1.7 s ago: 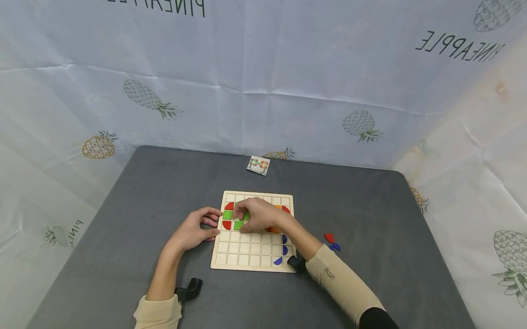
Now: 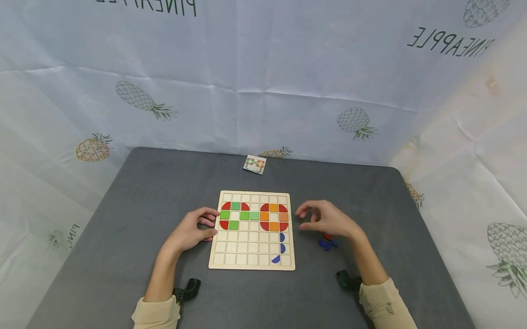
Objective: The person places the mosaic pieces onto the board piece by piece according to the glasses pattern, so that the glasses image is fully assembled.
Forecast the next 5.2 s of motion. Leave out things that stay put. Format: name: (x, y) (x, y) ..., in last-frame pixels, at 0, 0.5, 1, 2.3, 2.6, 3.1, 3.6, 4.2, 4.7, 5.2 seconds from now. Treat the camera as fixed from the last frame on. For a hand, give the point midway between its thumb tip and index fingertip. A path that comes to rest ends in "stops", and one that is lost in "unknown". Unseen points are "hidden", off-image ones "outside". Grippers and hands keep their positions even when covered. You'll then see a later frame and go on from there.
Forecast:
red quarter-circle tile: (327, 237) (326, 233) (327, 227) (315, 218) (296, 214) (269, 212) (249, 223) (244, 225) stops
right hand: (299, 225) (323, 235) (329, 230) (316, 223) (296, 218) (267, 217) (248, 226) (242, 227) (242, 227) (247, 226)

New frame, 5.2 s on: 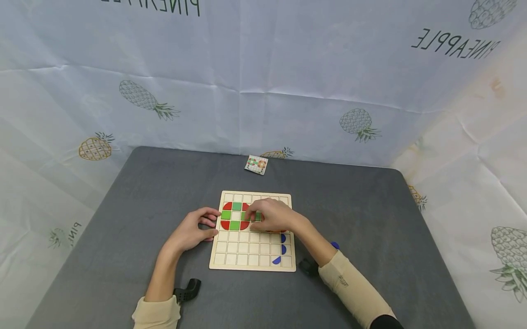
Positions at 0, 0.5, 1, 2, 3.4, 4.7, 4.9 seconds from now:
blue semicircle tile: (323, 245) (323, 245) (323, 245) (322, 242) (293, 220) (289, 253) (287, 244)
right hand: (248, 226) (271, 226) (305, 234) (322, 248) (292, 225) (289, 255) (286, 249)

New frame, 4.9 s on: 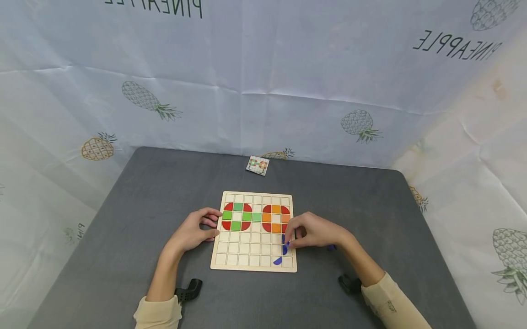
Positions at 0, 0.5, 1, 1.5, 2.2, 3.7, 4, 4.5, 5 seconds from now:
blue semicircle tile: (288, 245) (263, 229) (238, 231) (227, 237) stops
blue semicircle tile: (335, 247) (335, 247) (335, 247) (335, 247) (335, 247) (335, 247) (335, 247) (336, 244) (326, 236)
right hand: (287, 249) (265, 234) (237, 233) (224, 237) (225, 235) (328, 243) (335, 248) (337, 248) (327, 241)

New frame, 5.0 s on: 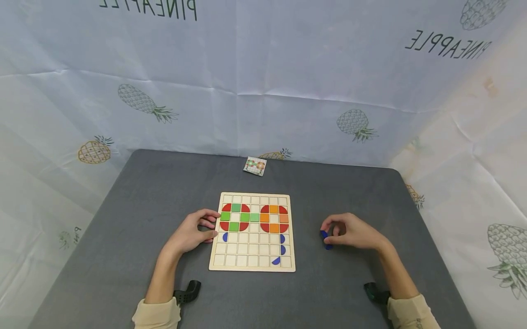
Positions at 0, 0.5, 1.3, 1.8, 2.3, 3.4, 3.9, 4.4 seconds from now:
blue semicircle tile: (324, 235) (298, 229) (260, 239) (262, 237) (260, 234) (224, 247) stops
right hand: (325, 240) (298, 234) (258, 230) (260, 242) (257, 240) (220, 250) (218, 250) (222, 247)

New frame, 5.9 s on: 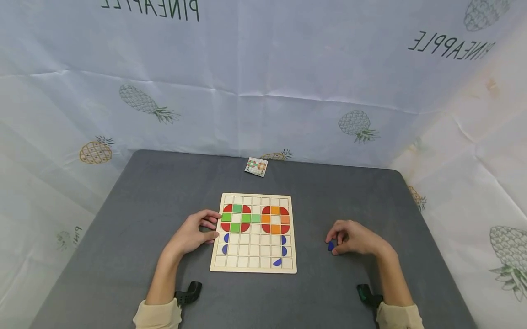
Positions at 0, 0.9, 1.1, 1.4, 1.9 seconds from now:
blue semicircle tile: (331, 246) (317, 235) (302, 237) (272, 244) hidden
right hand: (331, 251) (316, 242) (300, 243) (271, 252) unknown

